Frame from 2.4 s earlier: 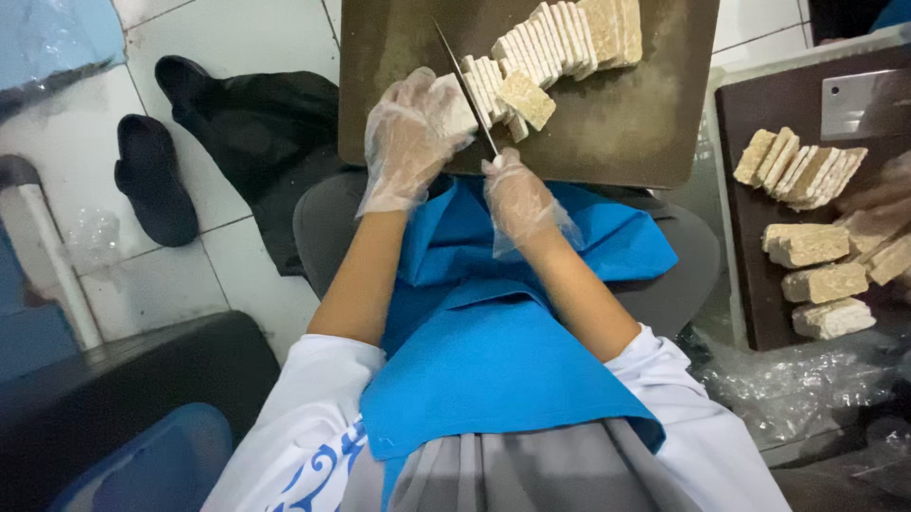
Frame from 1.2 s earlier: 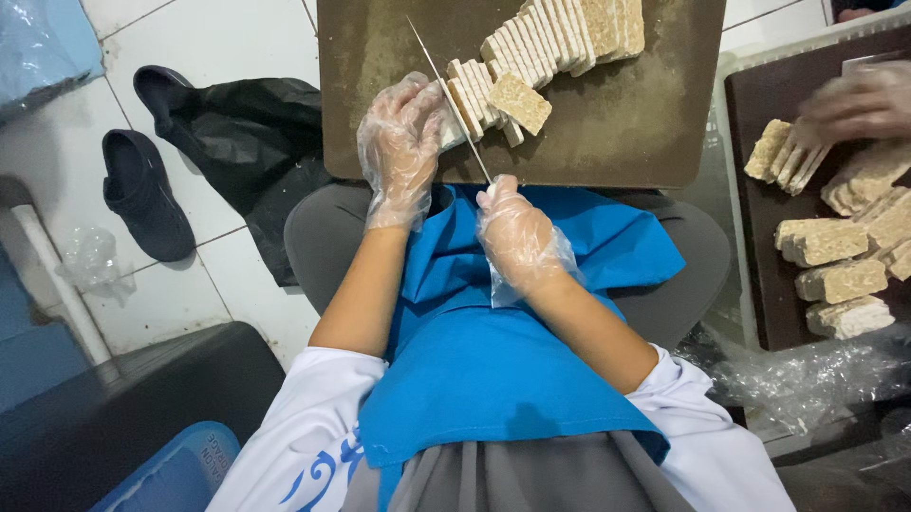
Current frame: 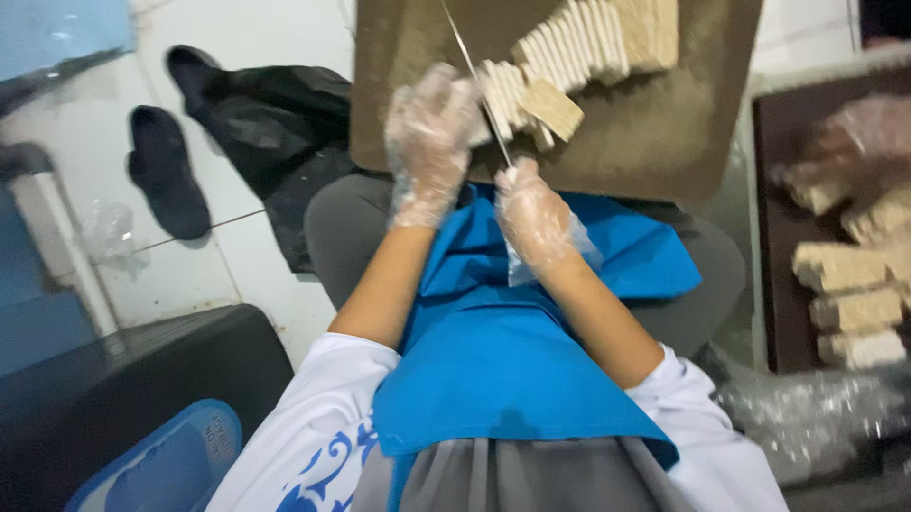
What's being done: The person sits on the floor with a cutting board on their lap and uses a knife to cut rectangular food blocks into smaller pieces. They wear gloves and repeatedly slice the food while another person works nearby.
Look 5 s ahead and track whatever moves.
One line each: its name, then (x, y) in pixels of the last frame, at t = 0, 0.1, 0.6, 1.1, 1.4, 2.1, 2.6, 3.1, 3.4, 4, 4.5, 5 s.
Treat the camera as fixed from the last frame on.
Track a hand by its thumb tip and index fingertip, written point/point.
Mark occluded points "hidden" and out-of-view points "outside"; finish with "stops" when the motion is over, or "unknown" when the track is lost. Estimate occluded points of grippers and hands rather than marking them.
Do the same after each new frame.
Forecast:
left hand: (460, 115)/(471, 84) (475, 129)/(484, 103) (461, 116)/(463, 98) (464, 115)/(468, 96) (463, 111)/(466, 99) (463, 114)/(462, 97) (462, 111)/(461, 102) (460, 116)/(461, 104) (458, 118)/(458, 96) stops
right hand: (503, 177)/(520, 177) (500, 176)/(517, 174) (517, 187)/(531, 179) (507, 197)/(520, 194) (500, 196)/(520, 195) (499, 173)/(514, 169) (499, 185)/(513, 185) (488, 174)/(510, 177) (493, 168)/(507, 171) (495, 178)/(508, 171) (494, 191)/(511, 192) (488, 170)/(512, 174)

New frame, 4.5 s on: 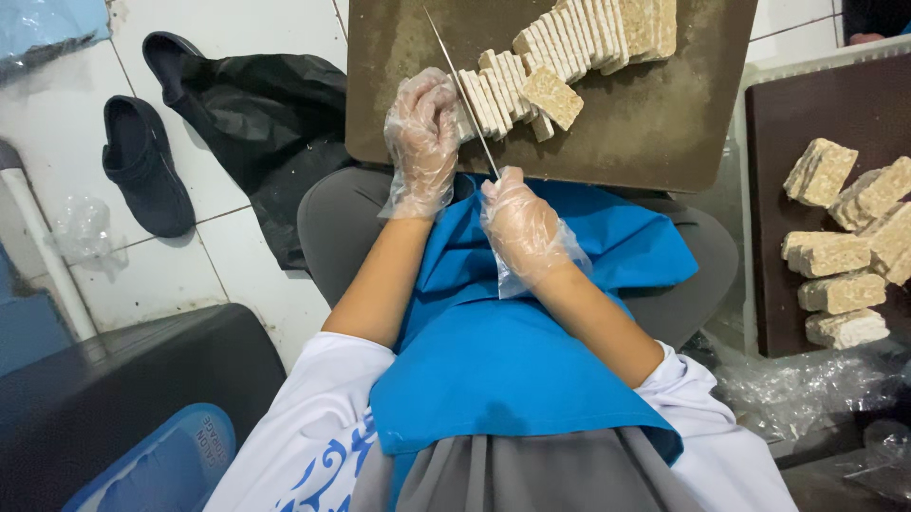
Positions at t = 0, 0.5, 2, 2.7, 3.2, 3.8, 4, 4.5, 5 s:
right hand: (488, 189)/(504, 189) (481, 166)/(505, 171) (477, 159)/(502, 163) (487, 172)/(502, 169) (488, 184)/(504, 182) (490, 194)/(503, 188) (478, 179)/(480, 173) (481, 179)/(504, 175) (487, 186)/(506, 188)

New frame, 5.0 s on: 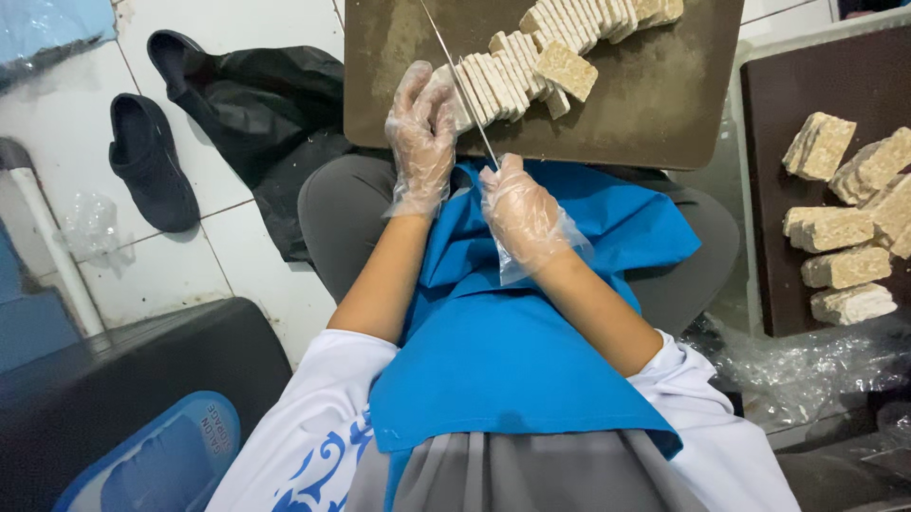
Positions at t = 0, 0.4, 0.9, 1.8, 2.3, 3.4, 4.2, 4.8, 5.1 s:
kitchen knife with white handle: (463, 91) (460, 95) (449, 81) (457, 85) (458, 93) (464, 82) (455, 93) (448, 84) (442, 79)
right hand: (483, 172)/(503, 174) (483, 177)/(502, 182) (461, 143)/(485, 142) (481, 172)/(499, 172) (480, 174)/(502, 177) (490, 174)/(507, 169) (484, 180)/(506, 183) (471, 158)/(486, 161) (473, 156)/(489, 157)

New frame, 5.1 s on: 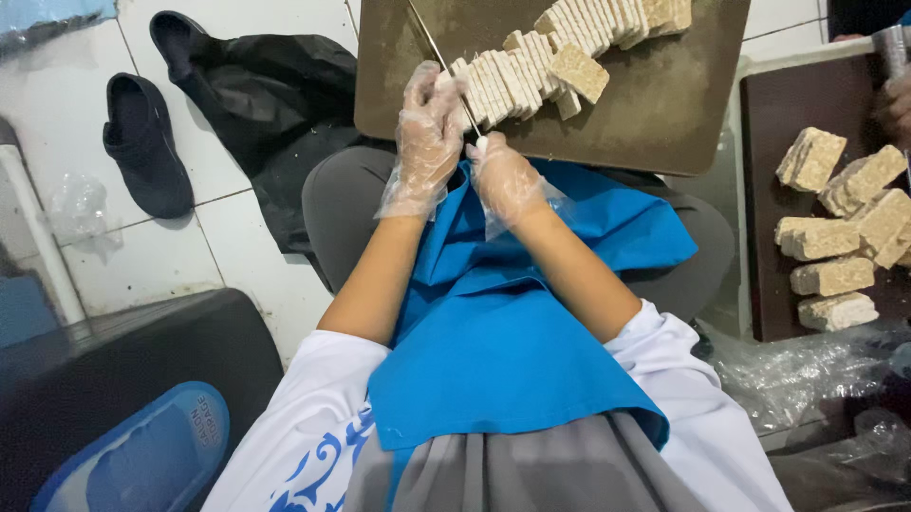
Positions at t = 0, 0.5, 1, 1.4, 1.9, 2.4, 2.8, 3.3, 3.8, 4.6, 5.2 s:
kitchen knife with white handle: (448, 75) (485, 88) (466, 99) (466, 98) (449, 83) (454, 83) (462, 82) (465, 86) (471, 99) (474, 111) (462, 85)
left hand: (452, 101)/(459, 81) (425, 112)/(437, 111) (447, 105)/(443, 79) (448, 112)/(447, 86) (446, 111)/(453, 83) (452, 107)/(459, 83) (451, 108)/(441, 75) (448, 103)/(439, 89) (456, 98)/(439, 71) stops
right hand: (475, 154)/(490, 156) (509, 185)/(522, 188) (491, 190)/(506, 191) (492, 181)/(510, 186) (468, 156)/(491, 160) (469, 163)/(470, 159) (482, 153)/(497, 153) (498, 181)/(508, 178) (500, 190)/(510, 189) (502, 183)/(509, 209) (486, 163)/(508, 166)

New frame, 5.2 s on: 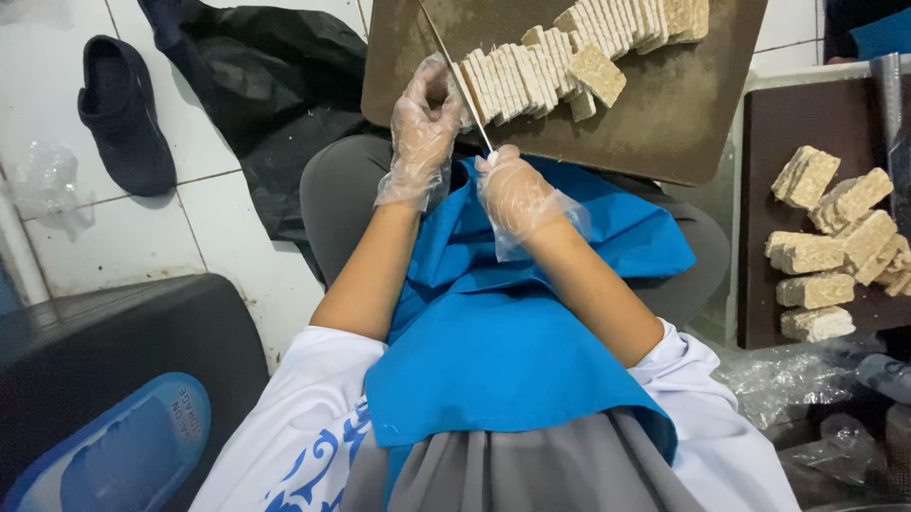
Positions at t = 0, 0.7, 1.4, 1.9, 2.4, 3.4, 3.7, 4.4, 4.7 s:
kitchen knife with white handle: (460, 82) (460, 83) outside outside (682, 1) (666, 19) (579, 127) (559, 102) (535, 115)
row of tempeh slices: (567, 47) (567, 47) (558, 35) outside stops
small stack of tempeh slices: hidden hidden hidden hidden outside outside (506, 73) (500, 82) (495, 85)
left hand: (457, 93)/(443, 64) (458, 88)/(446, 64) (523, 141)/(478, 47) (488, 15)/outside outside outside (492, 89)/(507, 64) (476, 42)/outside (499, 106)/(497, 44)
right hand: (480, 163)/(502, 168) (478, 161)/(495, 163) (577, 111)/(621, 87) outside (609, 91)/(609, 87) (634, 103)/(619, 126) (585, 199)/(580, 184) (561, 180)/(568, 148) (546, 189)/(548, 168)

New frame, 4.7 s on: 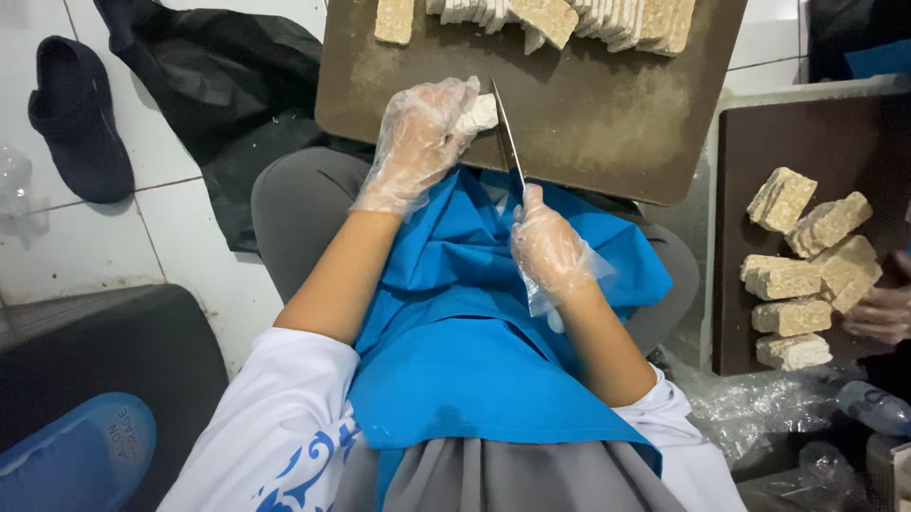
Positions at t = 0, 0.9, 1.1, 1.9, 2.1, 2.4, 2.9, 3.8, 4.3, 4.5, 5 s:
kitchen knife with white handle: (511, 146) (499, 143) (493, 122) (488, 121) (489, 128) (483, 117) (485, 131) (477, 108) (473, 110) stops
left hand: (475, 138)/(473, 78) (471, 133)/(472, 81) (470, 130)/(471, 78) (468, 122)/(470, 93) (463, 123)/(470, 90) (461, 117)/(469, 92) (458, 117)/(465, 96) (455, 116)/(460, 102) (452, 118)/(458, 104) stops
right hand: (521, 219)/(524, 198) (512, 216)/(524, 217) (505, 196)/(516, 192) (501, 193)/(512, 188) (503, 211)/(511, 206) (501, 197)/(508, 183) (500, 211)/(510, 208) (488, 178)/(498, 176) (485, 185)/(496, 183) (487, 185)/(498, 181) (481, 175)/(490, 171)

